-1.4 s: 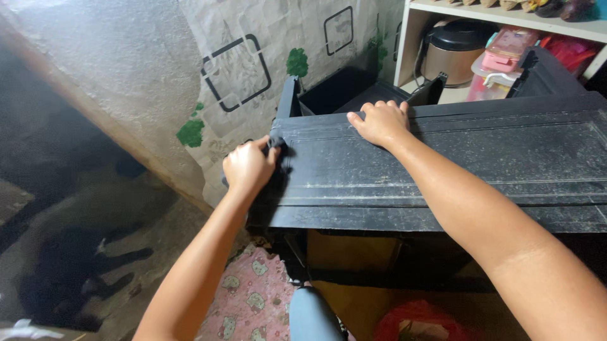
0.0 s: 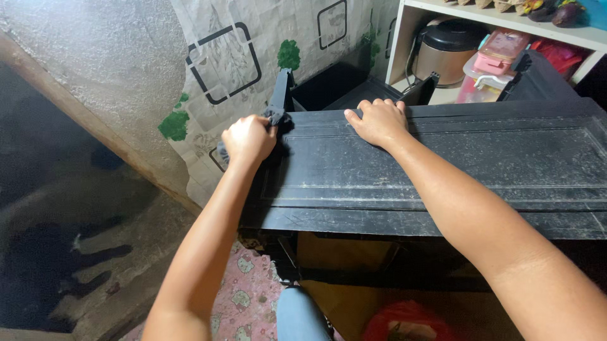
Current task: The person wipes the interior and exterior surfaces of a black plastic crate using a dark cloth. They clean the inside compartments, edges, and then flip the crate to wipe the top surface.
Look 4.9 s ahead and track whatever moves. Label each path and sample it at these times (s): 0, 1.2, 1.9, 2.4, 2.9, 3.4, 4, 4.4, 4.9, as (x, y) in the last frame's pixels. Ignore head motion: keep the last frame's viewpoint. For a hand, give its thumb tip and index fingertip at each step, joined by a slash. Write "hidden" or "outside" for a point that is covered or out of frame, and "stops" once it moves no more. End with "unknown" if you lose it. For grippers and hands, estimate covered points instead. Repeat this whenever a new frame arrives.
dark cloth: (273, 119) (279, 143) (284, 137) (278, 158) (267, 200) (275, 195) (273, 211) (279, 206) (550, 138)
left hand: (275, 130)/(269, 126) (268, 155)/(263, 154) (272, 135)/(266, 132) (264, 171)/(259, 165) (252, 217)/(248, 207) (256, 218)/(255, 201) (255, 235)/(250, 216) (253, 228)/(249, 210) (547, 119)/(530, 107)
right hand: (346, 113)/(359, 111) (345, 112)/(360, 111) (346, 111)/(360, 110) (346, 112)/(361, 111) (403, 130)/(401, 116) (605, 196)/outside (579, 206)/(589, 186) (591, 211)/(602, 190) (553, 176)/(523, 134)

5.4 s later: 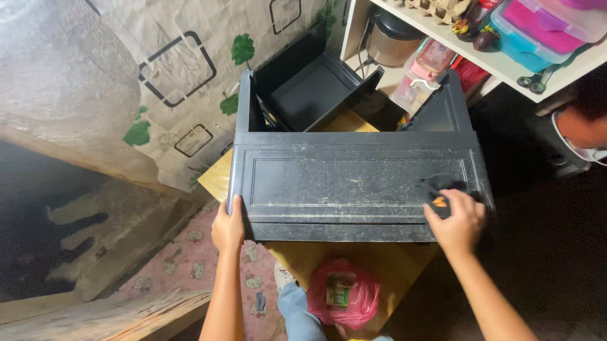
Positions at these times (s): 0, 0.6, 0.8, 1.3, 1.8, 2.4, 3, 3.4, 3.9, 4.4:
dark cloth: (444, 192) (326, 211) (437, 208) (283, 217) (425, 213) (364, 214) (449, 212) (477, 204) (312, 220) (456, 201)
right hand: (426, 207)/(442, 190) (310, 236)/(304, 213) (427, 222)/(434, 205) (252, 244)/(251, 225) (416, 228)/(421, 209) (348, 231)/(353, 220) (437, 218)/(442, 213) (464, 220)/(488, 206) (290, 245)/(291, 225) (444, 207)/(455, 205)

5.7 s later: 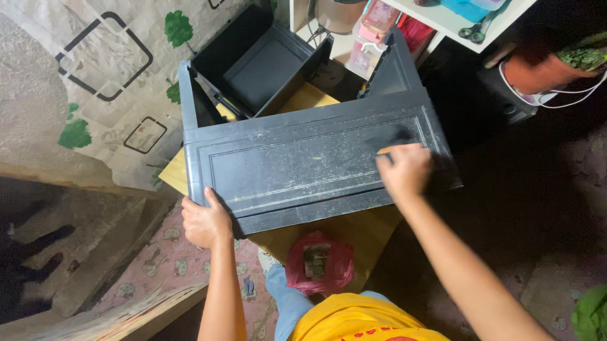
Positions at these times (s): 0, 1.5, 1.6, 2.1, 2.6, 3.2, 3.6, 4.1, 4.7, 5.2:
dark cloth: (398, 147) (266, 167) (318, 162) (371, 135) (289, 152) (336, 127) (264, 139) (441, 99) (371, 114) (249, 137)
right hand: (382, 159)/(390, 155) (261, 190)/(258, 173) (305, 173)/(304, 158) (356, 150)/(360, 141) (278, 167)/(276, 154) (322, 144)/(322, 134) (259, 160)/(257, 147) (417, 115)/(429, 103) (342, 141)/(356, 113) (249, 165)/(244, 153)

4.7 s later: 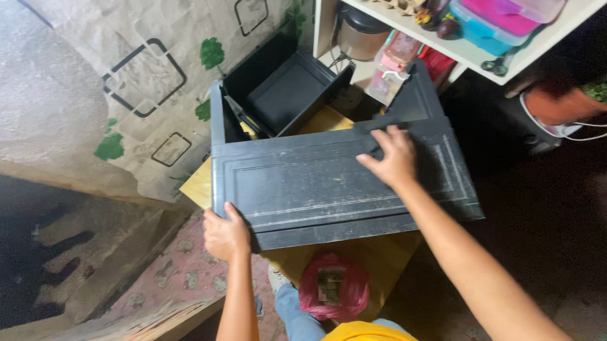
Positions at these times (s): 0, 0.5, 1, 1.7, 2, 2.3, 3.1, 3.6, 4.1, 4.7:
dark cloth: (389, 134) (270, 152) (433, 127) (283, 153) (439, 127) (387, 135) (359, 133) (361, 129) (244, 143) (429, 123)
right hand: (360, 159)/(375, 133) (269, 179)/(265, 168) (418, 139)/(422, 130) (277, 171)/(273, 159) (423, 136)/(426, 128) (371, 145)/(372, 136) (345, 142)/(345, 135) (348, 141)/(348, 136) (236, 159)/(234, 151) (412, 125)/(416, 120)

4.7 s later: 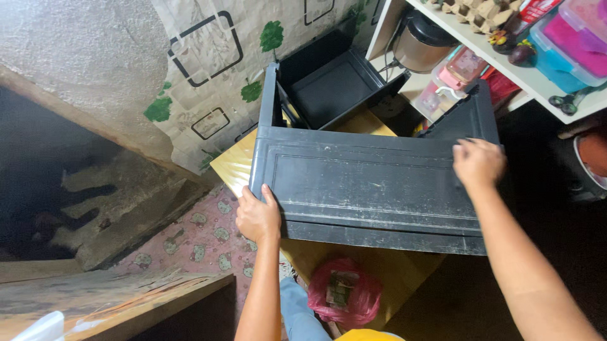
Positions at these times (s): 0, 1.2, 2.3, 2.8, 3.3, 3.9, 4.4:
dark cloth: (474, 149) (443, 150) (384, 150) (297, 141) (440, 157) (309, 141) (440, 154)
right hand: (456, 146)/(460, 143) (428, 161)/(424, 152) (368, 166)/(366, 155) (294, 161)/(290, 150) (423, 166)/(424, 158) (302, 159)/(298, 149) (423, 166)/(425, 156)

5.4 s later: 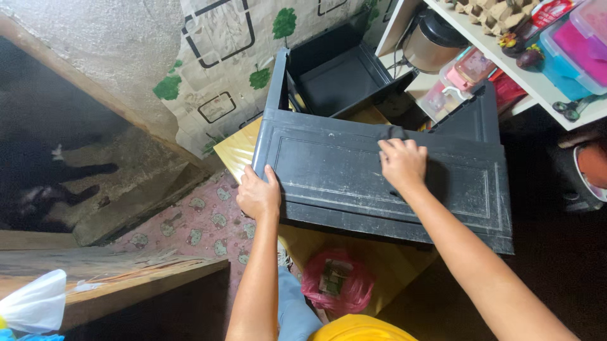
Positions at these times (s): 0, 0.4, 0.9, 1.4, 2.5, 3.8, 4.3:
dark cloth: (396, 140) (292, 123) (275, 166) (274, 143) (277, 168) (426, 217) (303, 174)
left hand: (268, 166)/(249, 170) (268, 167)/(250, 171) (251, 167)/(249, 169) (254, 170)/(251, 166) (256, 167)/(255, 169) (258, 176)/(254, 177) (259, 173)/(251, 177)
right hand: (382, 154)/(380, 144) (288, 145)/(284, 134) (276, 186)/(267, 179) (279, 159)/(282, 143) (284, 194)/(283, 188) (416, 210)/(425, 211) (282, 169)/(290, 171)

